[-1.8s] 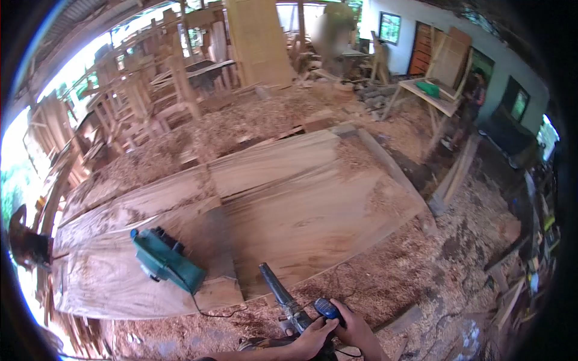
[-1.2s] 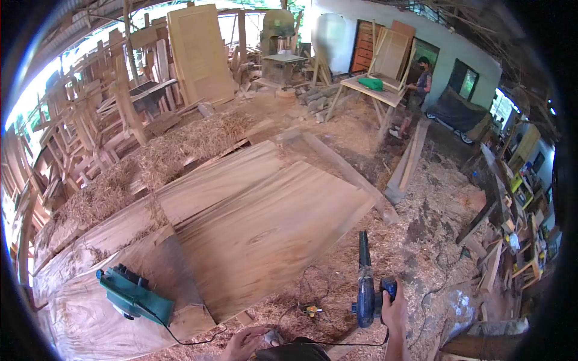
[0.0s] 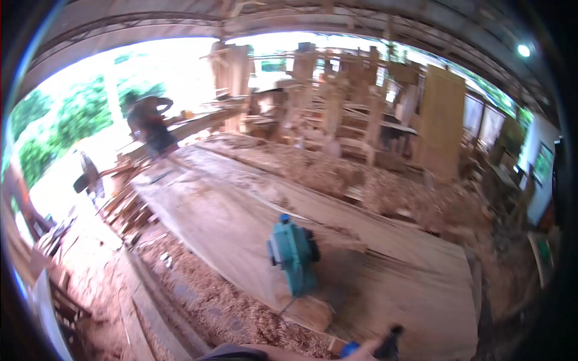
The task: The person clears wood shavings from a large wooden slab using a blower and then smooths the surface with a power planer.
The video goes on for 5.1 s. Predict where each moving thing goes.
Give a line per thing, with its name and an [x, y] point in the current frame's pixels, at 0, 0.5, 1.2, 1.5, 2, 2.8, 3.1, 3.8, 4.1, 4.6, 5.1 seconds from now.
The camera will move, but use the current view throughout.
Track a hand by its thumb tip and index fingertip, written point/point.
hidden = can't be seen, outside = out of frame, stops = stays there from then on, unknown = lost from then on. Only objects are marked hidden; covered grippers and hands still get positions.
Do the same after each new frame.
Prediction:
blue electric blower: [372, 349] outside outside outside outside outside outside [319, 360] outside outside outside
left hand: outside outside outside outside [283, 351]/[280, 352] outside [286, 337]/[282, 337] [284, 349]/[274, 345] [303, 347]/[293, 346] outside/[291, 359] outside
right hand: [365, 360]/[375, 345] [358, 350]/[363, 341] outside outside outside outside outside outside outside outside outside

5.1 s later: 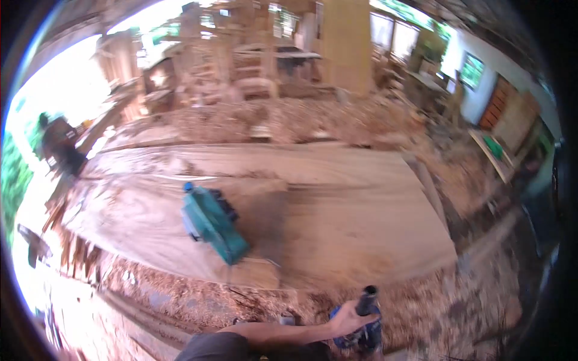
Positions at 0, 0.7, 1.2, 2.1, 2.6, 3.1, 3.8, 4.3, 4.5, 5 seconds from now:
blue electric blower: [359, 327] [394, 242] [376, 203] hidden hidden hidden [365, 210] stops
teal power planer: [213, 221] [213, 221] [213, 221] [213, 221] [213, 221] [210, 212] [246, 274] [240, 260] [242, 227] [246, 231]
left hand: [377, 317]/[374, 313] [260, 313]/[258, 308] [204, 346]/[204, 351] [125, 241]/[119, 250] unknown
right hand: [379, 328]/[371, 328] [376, 263]/[384, 252] [302, 244]/[312, 230] [179, 220]/[191, 208] unknown

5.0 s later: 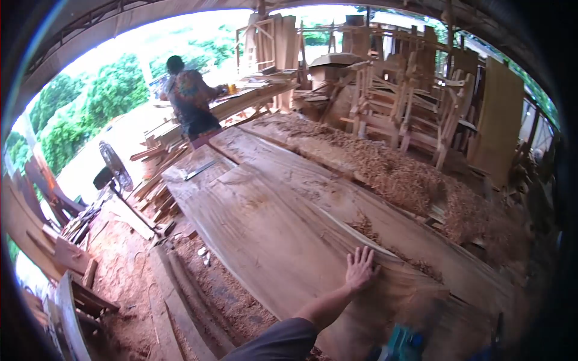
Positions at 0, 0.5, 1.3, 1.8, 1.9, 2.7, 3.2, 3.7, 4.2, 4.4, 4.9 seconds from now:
teal power planer: [409, 337] [409, 339] outside [444, 312] [441, 323] [440, 327] outside [436, 335] [415, 360] outside [443, 299]

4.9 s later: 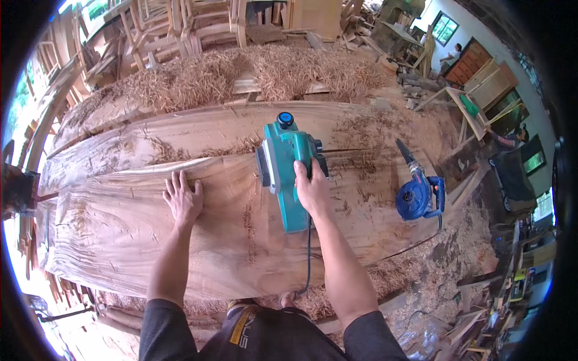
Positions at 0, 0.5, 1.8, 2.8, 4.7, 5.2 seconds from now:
teal power planer: [291, 169] [287, 283] [266, 237] [264, 236] [276, 278] [259, 193]
left hand: [196, 182]/[179, 171] [202, 170]/[187, 157] stops
right hand: [298, 163]/[303, 160] [293, 321]/[306, 306] [276, 258]/[282, 249] [279, 260]/[280, 255] [287, 322]/[290, 317] [268, 196]/[276, 194]

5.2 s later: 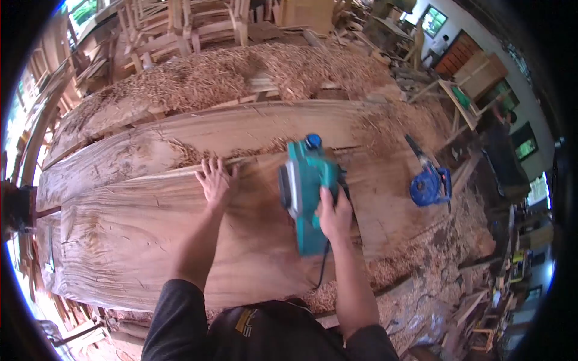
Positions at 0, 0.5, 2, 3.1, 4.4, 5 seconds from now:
teal power planer: [312, 190] [322, 274] [309, 189] [311, 187] [316, 239] [310, 197]
right hand: [324, 193]/[325, 190] [332, 308]/[339, 294] [322, 190]/[321, 189] [325, 186]/[322, 191] [332, 256]/[329, 251] [325, 194]/[321, 200]

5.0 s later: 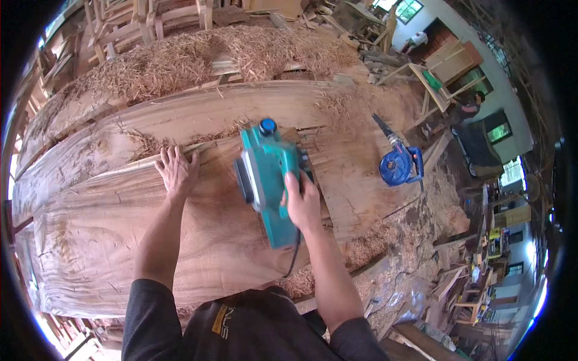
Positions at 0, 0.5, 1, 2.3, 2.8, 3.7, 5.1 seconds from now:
teal power planer: [273, 180] [294, 259] [272, 174] [275, 187] [281, 234] [279, 250] [269, 172]
right hand: [289, 176]/[285, 183] [315, 286]/[311, 278] [284, 166]/[281, 172] [279, 194]/[288, 183] [289, 265]/[301, 248] [292, 288]/[306, 270] [282, 171]/[284, 168]

